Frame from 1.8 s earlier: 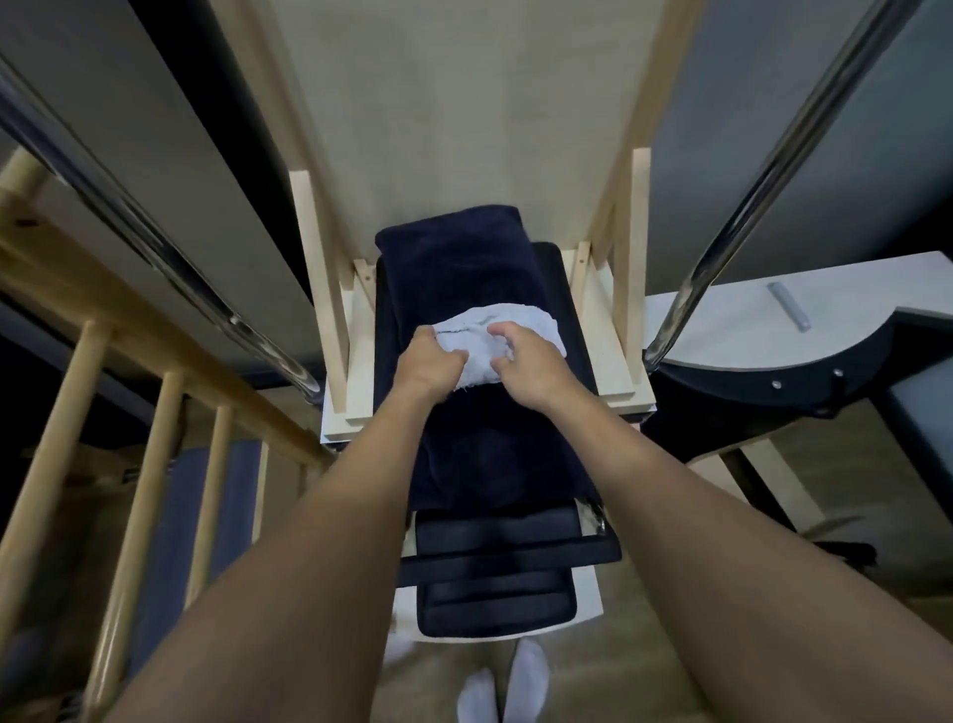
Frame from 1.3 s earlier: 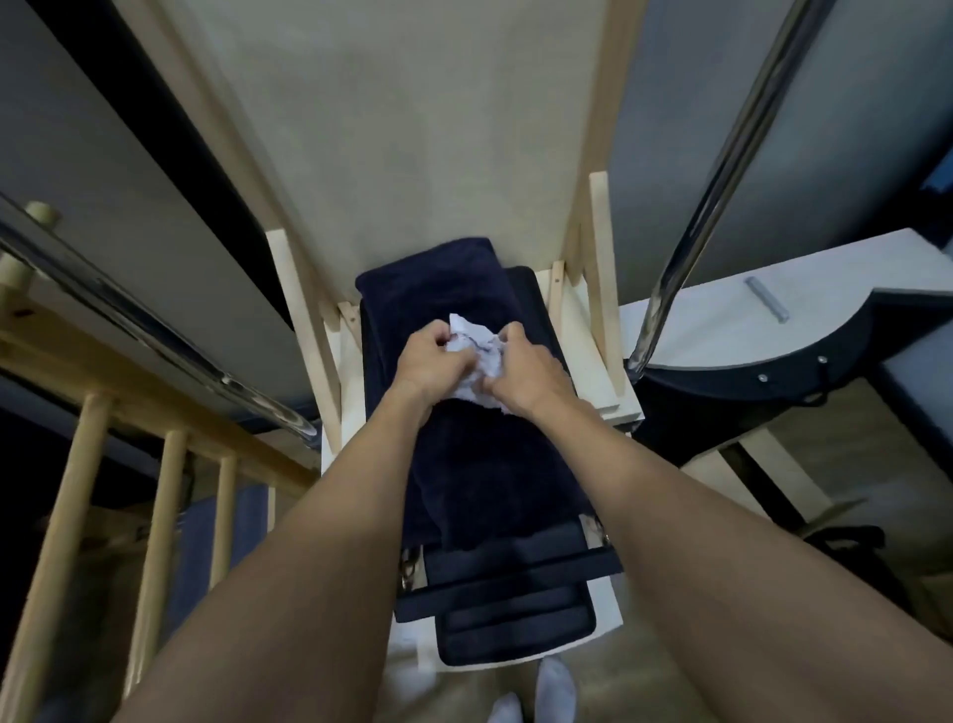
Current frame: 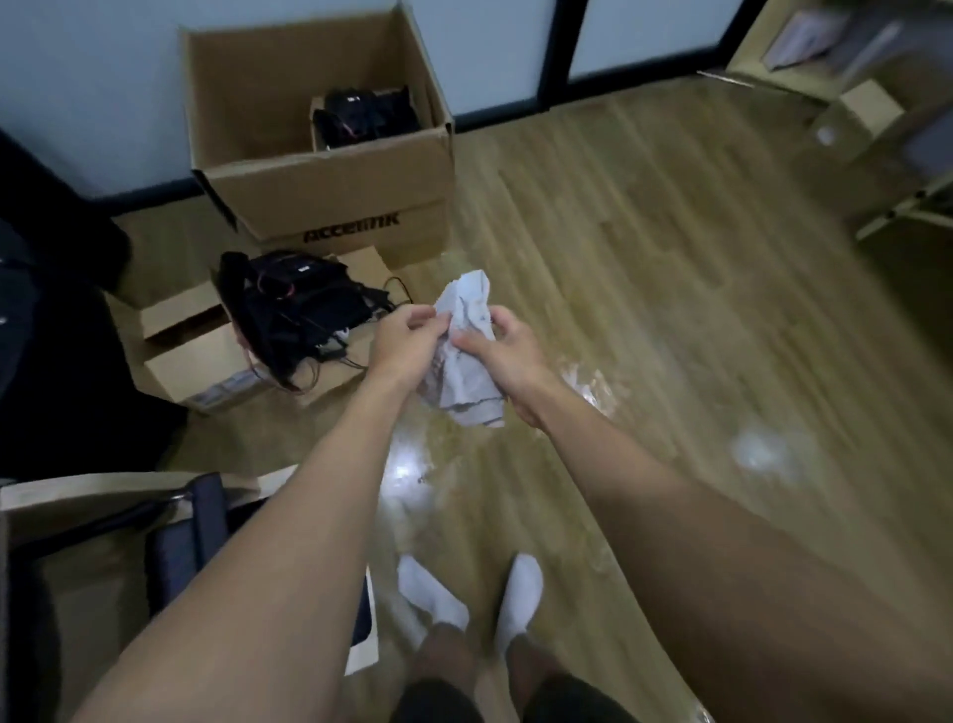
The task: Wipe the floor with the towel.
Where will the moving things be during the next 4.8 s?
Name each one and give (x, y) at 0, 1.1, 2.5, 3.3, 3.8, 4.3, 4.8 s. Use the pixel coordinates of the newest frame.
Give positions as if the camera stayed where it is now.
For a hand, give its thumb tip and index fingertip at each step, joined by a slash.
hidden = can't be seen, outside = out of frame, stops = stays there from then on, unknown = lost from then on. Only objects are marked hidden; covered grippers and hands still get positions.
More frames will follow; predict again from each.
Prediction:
small white towel: (465, 350) (443, 430) (464, 402) (527, 388) (553, 393) (583, 400) (595, 418)
left hand: (446, 313)/(441, 311) (431, 427)/(424, 421) (445, 437)/(427, 398) (478, 436)/(474, 389) (491, 430)/(497, 391) (516, 436)/(516, 392) (515, 436)/(527, 397)
right hand: (452, 339)/(459, 326) (434, 455)/(434, 433) (465, 421)/(459, 405) (524, 401)/(524, 385) (544, 401)/(550, 389) (574, 405)/(579, 394) (586, 426)/(593, 414)

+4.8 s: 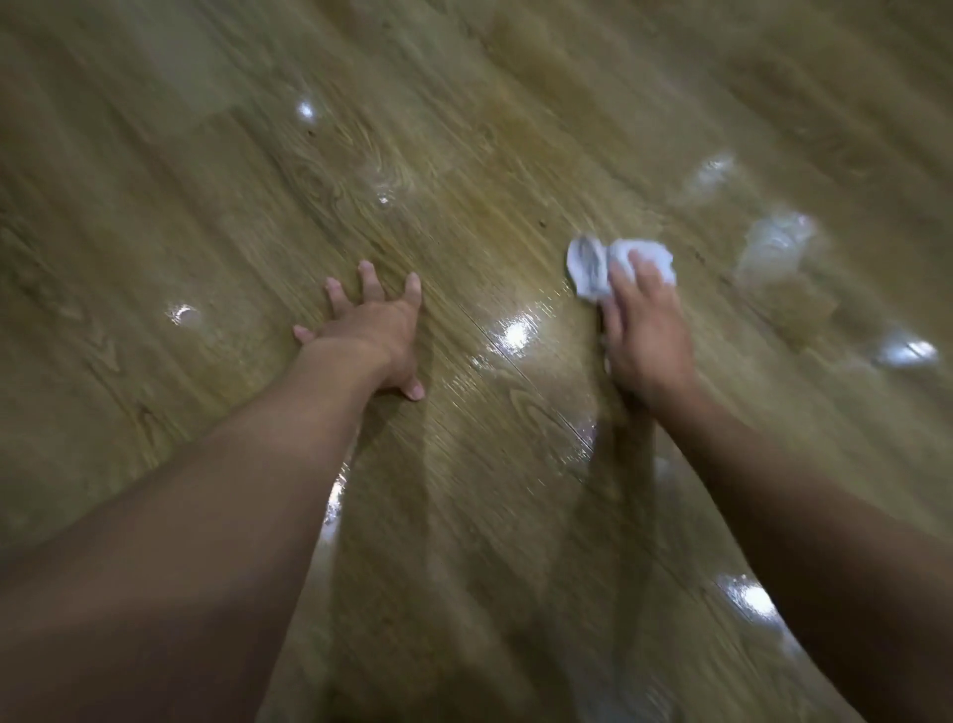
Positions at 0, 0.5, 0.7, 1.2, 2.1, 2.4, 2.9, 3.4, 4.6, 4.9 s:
small white towel: (621, 271) (683, 323) (667, 282) (774, 349) (739, 477) (797, 438) (814, 422) (904, 506) outside (874, 651)
left hand: (418, 396)/(417, 271) (460, 386)/(395, 281) (525, 398)/(482, 297) (557, 437)/(547, 340) (645, 505)/(641, 403) (654, 511)/(636, 397) (643, 515)/(694, 409) (632, 514)/(686, 407) (767, 615)/(846, 520) (760, 604)/(844, 516)
right hand: (610, 296)/(613, 260) (674, 347)/(678, 309) (628, 316)/(651, 259) (742, 367)/(752, 331) (730, 519)/(729, 473) (751, 460)/(778, 414) (769, 449)/(796, 403) (860, 519)/(891, 483) outside (870, 691)/(865, 632)

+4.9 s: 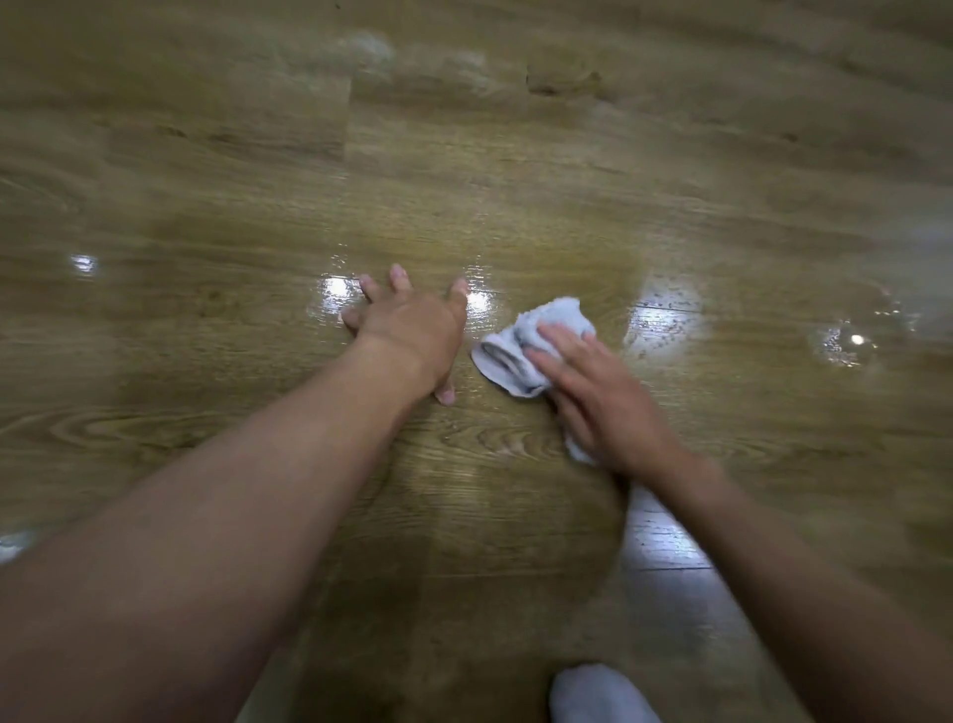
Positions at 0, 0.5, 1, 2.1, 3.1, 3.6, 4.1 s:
small white towel: (539, 353) (563, 376) (599, 386) (655, 387) (575, 329) (556, 313) (718, 396)
left hand: (441, 397)/(460, 270) (439, 394)/(458, 277) (436, 396)/(457, 283) (479, 434)/(496, 301) (426, 441)/(420, 338) (405, 451)/(396, 331) (531, 479)/(538, 339)
right hand: (550, 385)/(530, 344) (574, 412)/(554, 373) (598, 422)/(583, 376) (632, 393)/(636, 360) (541, 339)/(550, 305) (533, 334)/(535, 292) (681, 420)/(710, 362)

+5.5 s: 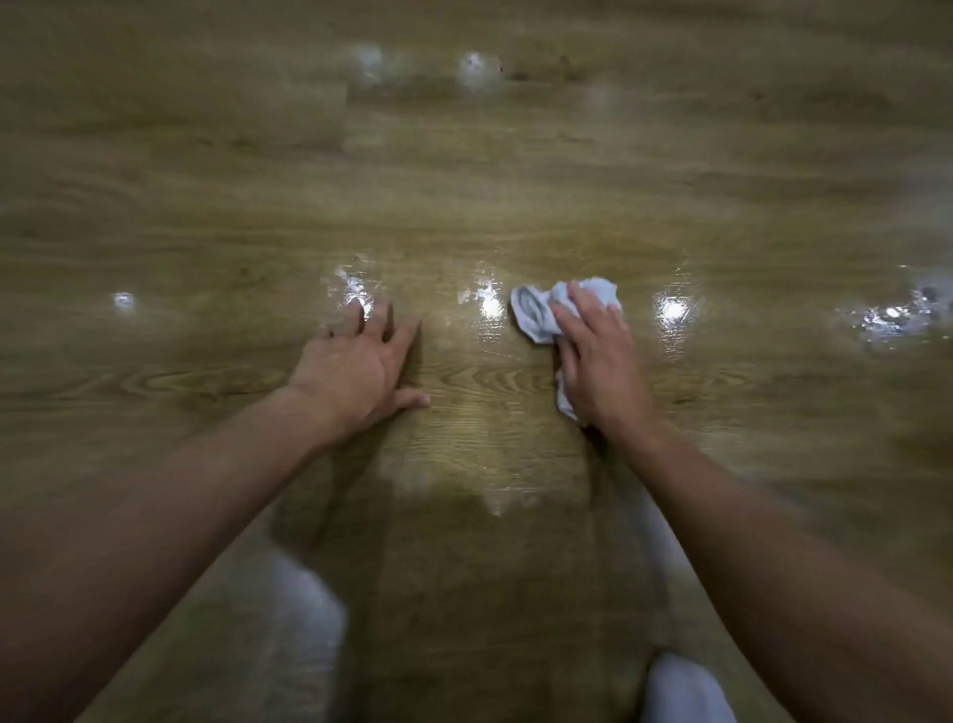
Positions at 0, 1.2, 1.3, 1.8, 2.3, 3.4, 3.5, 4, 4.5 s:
small white towel: (567, 321) (334, 315) (281, 388) (193, 384) (110, 403) (227, 407) (206, 455) (59, 512) (20, 544)
left hand: (433, 393)/(418, 307) (245, 427)/(225, 314) (228, 439)/(211, 328) (118, 447)/(116, 345) (47, 498)/(72, 432) (170, 448)/(131, 387) (132, 459)/(130, 391) outside outside
right hand: (563, 338)/(556, 301) (317, 351)/(310, 309) (282, 429)/(253, 393) (196, 432)/(166, 392) (112, 448)/(99, 405) (221, 448)/(197, 413) (207, 505)/(171, 473) (93, 558)/(30, 547) (55, 576)/(6, 573)

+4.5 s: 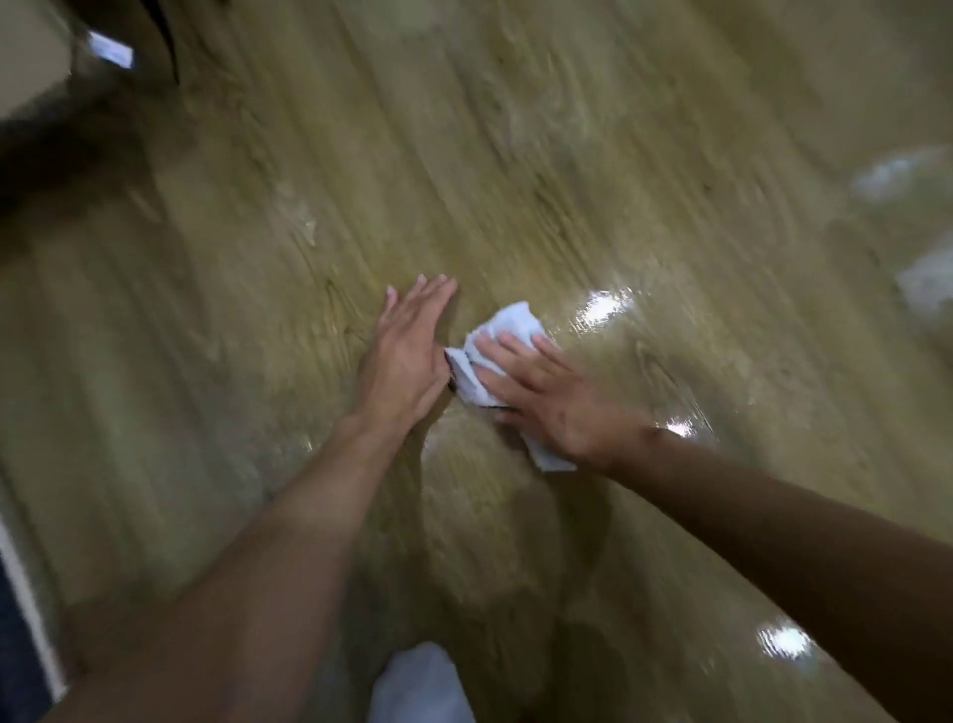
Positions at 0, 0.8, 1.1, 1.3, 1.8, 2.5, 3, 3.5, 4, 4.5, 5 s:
small white towel: (503, 362) (415, 403) (444, 317) (351, 428) (300, 577) outside outside outside outside outside outside
left hand: (429, 347)/(449, 293) (355, 430)/(330, 415) (442, 528)/(362, 493) (441, 522)/(363, 492) (433, 686)/(425, 652) outside outside outside outside outside outside
right hand: (497, 403)/(476, 361) (443, 437)/(395, 429) (460, 324)/(404, 322) (374, 449)/(313, 449) (321, 607)/(276, 598) outside outside outside outside outside outside

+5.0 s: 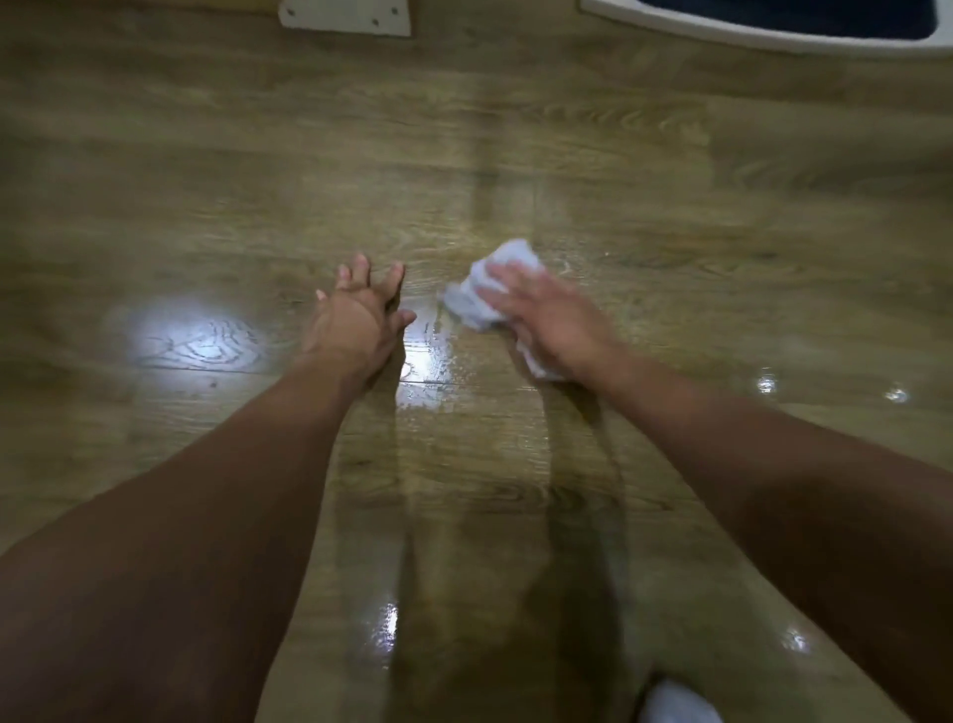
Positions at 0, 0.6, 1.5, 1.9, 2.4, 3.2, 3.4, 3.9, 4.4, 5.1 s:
small white towel: (499, 292) (493, 301) (503, 491) (599, 364) (694, 374) (710, 452) (788, 404) (799, 370) (799, 358) (849, 451)
left hand: (407, 306)/(395, 258) (391, 296)/(393, 256) (486, 365)/(476, 320) (485, 355)/(467, 318) (524, 387)/(526, 338) (606, 413)/(589, 358) (613, 431)/(628, 379) (673, 470)/(662, 371) (668, 480)/(658, 368) (744, 544)/(734, 410)
right hand: (515, 311)/(482, 277) (505, 324)/(482, 292) (509, 530)/(470, 502) (588, 395)/(572, 359) (681, 400)/(671, 358) (730, 496)/(697, 450) (781, 430)/(766, 385) (779, 404)/(781, 360) (804, 400)/(785, 354) (849, 501)/(818, 445)

